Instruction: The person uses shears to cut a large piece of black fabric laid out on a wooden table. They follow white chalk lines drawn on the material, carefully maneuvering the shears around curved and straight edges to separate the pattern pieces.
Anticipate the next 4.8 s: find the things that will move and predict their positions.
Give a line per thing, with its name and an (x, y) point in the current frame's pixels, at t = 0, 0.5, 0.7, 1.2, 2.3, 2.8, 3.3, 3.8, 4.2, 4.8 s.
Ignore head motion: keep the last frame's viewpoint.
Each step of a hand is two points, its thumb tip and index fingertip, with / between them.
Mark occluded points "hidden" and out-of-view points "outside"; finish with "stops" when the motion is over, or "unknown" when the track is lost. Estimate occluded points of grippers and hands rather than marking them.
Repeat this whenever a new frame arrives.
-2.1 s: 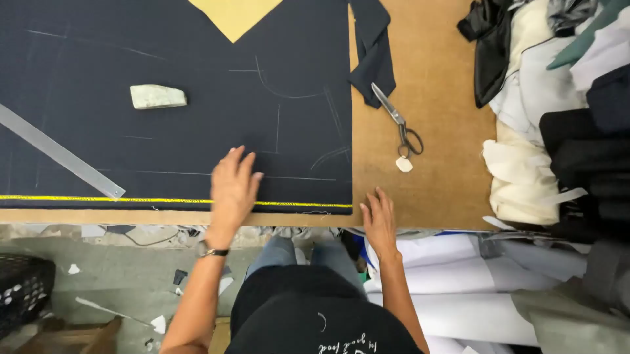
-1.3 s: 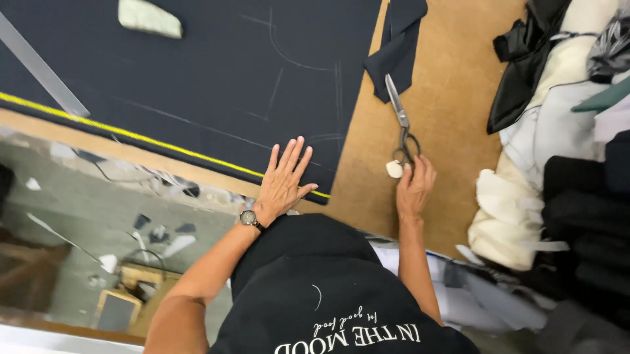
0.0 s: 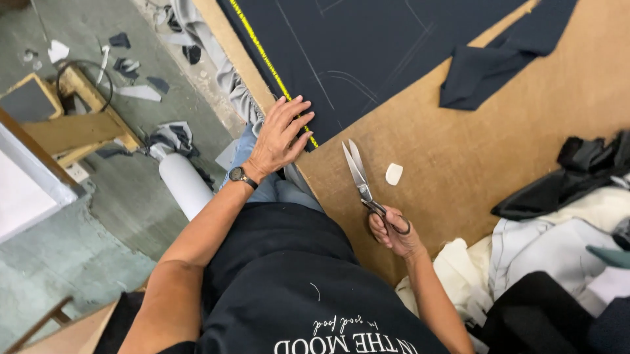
metal tailor's shears with black handles: (364, 190) (356, 187) (344, 186) (349, 176) (362, 187) (364, 164) (359, 164) stops
left hand: (313, 133)/(315, 115) (296, 138)/(305, 124) (296, 137)/(302, 125) (302, 122)/(299, 123) (324, 119)/(319, 81) (325, 124)/(309, 78) stops
right hand: (386, 209)/(378, 224) (377, 207)/(375, 219) (369, 206)/(367, 218) (375, 198)/(373, 212) (387, 209)/(382, 223) (374, 195)/(381, 203) (367, 194)/(382, 201) stops

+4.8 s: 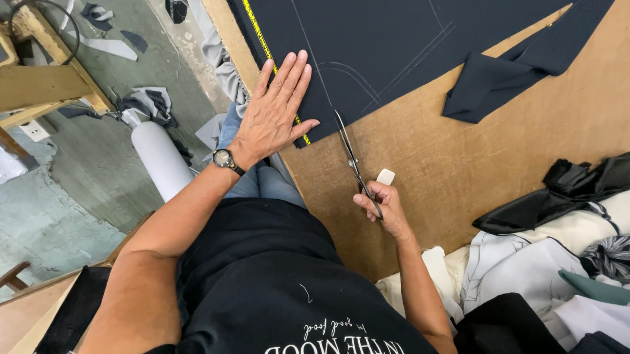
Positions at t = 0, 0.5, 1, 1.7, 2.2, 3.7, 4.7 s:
metal tailor's shears with black handles: (352, 163) (352, 163) (348, 150) (346, 139) (346, 136) (344, 132) (328, 175)
left hand: (322, 121)/(311, 66) (322, 121)/(312, 65) (321, 120)/(311, 65) (322, 120)/(313, 64) (323, 119)/(313, 63) (321, 118)/(311, 63) (321, 136)/(331, 130)
right hand: (355, 197)/(371, 206) (349, 194)/(371, 206) (347, 182)/(366, 193) (343, 170)/(356, 181) (343, 167)/(356, 179) (339, 166)/(357, 178) (325, 208)/(342, 217)

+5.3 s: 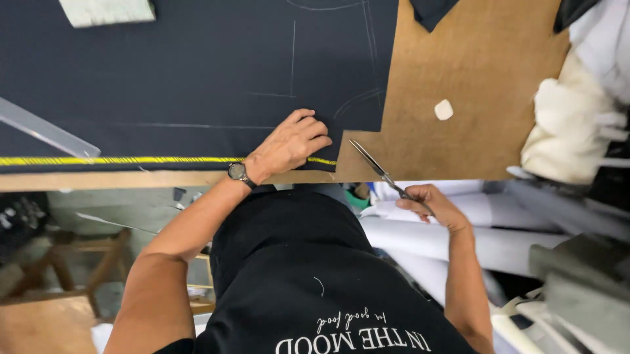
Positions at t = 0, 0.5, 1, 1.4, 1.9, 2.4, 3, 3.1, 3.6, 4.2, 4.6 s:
metal tailor's shears with black handles: (384, 175) (344, 185) (326, 177) (324, 172) (326, 169) (324, 170) (321, 169) (322, 168) (319, 165) (312, 164) (312, 163)
left hand: (317, 141)/(323, 143) (292, 127)/(309, 137) (275, 132)/(297, 133) (276, 124)/(299, 130) (338, 95)/(357, 90) (334, 104)/(356, 91) stops
right hand: (396, 205)/(408, 209) (343, 208)/(347, 223) (311, 198)/(314, 214) (307, 196)/(313, 211) (309, 192)/(314, 206) (305, 195)/(313, 209) (301, 192)/(309, 208) (304, 190)/(309, 206) (295, 186)/(304, 203) (291, 179)/(288, 195) (289, 173)/(288, 189)

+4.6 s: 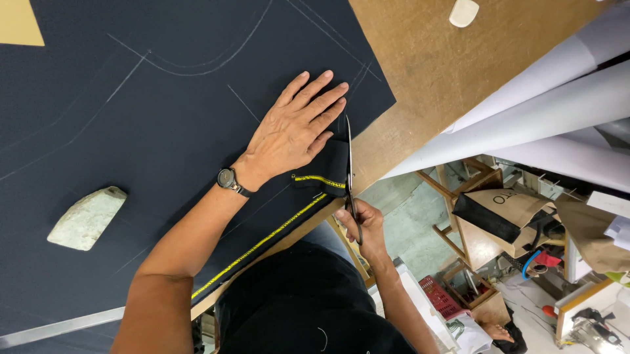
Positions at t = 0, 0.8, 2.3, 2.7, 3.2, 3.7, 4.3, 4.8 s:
metal tailor's shears with black handles: (349, 181) (342, 178) (328, 163) (328, 159) (326, 158) (326, 147) (326, 144) (328, 136)
left hand: (333, 131)/(346, 102) (336, 127)/(348, 99) (337, 85)/(351, 82) (336, 83)/(353, 79) stops
right hand: (336, 208)/(344, 220) (328, 209)/(337, 223) (310, 191)/(306, 215) (307, 186)/(304, 208) (298, 186)/(300, 207) (308, 173)/(299, 200) (306, 169)/(296, 198) (304, 163)/(299, 189)

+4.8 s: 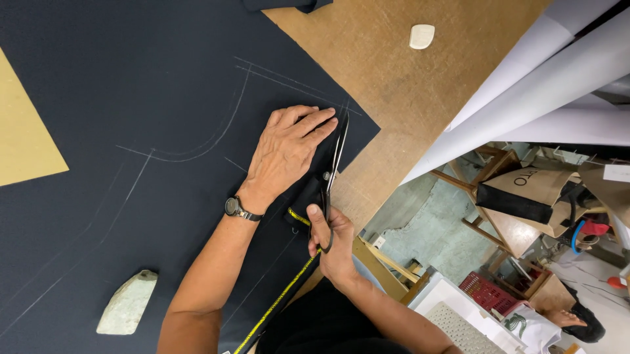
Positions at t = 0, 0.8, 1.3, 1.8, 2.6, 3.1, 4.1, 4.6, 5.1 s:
metal tailor's shears with black handles: (329, 176) (330, 169) (332, 162) (330, 160) (333, 158) (341, 159) (418, 123) (406, 113) (401, 115)
left hand: (319, 133)/(339, 123) (318, 134)/(341, 122) (318, 134)/(341, 122) (322, 134)/(339, 122) (319, 136)/(339, 125) (320, 137)/(339, 129) (321, 169)/(304, 164) (361, 178)/(357, 165) (306, 118)/(294, 103)
right hand: (312, 206)/(313, 232) (312, 198)/(311, 223) (320, 188)/(314, 215) (310, 190)/(311, 214) (318, 187)/(319, 215) (326, 185)/(328, 214) (450, 126)/(463, 147) (441, 93)/(454, 123) (425, 137)/(452, 131)

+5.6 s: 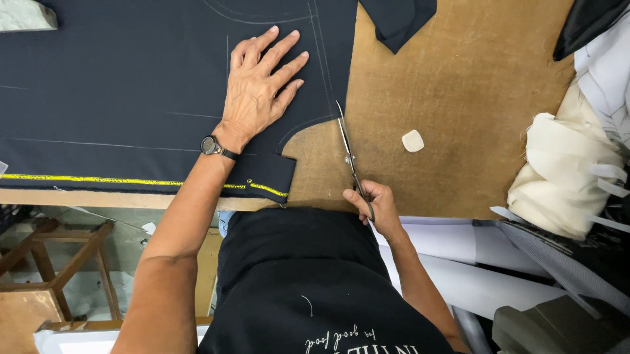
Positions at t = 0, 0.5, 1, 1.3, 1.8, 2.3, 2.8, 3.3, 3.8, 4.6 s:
metal tailor's shears with black handles: (350, 159) (349, 157) (349, 158) (348, 150) (347, 145) (345, 129) (345, 128) (342, 112) (341, 111) (339, 97)
left hand: (301, 77)/(306, 56) (301, 77)/(307, 54) (301, 76)/(306, 54) (301, 77)/(306, 53) (301, 77)/(305, 53) (301, 73)/(307, 50) (302, 73)/(308, 50) (301, 74)/(305, 41) (301, 74)/(302, 39) (301, 73)/(302, 37)
right hand: (345, 192)/(362, 206) (342, 190)/(359, 204) (339, 194)/(362, 204) (343, 182)/(361, 196) (337, 180)/(363, 192) (338, 162)/(357, 178) (332, 166)/(349, 180) (334, 145)/(346, 162) (331, 146)/(345, 163) (331, 130)/(343, 150)

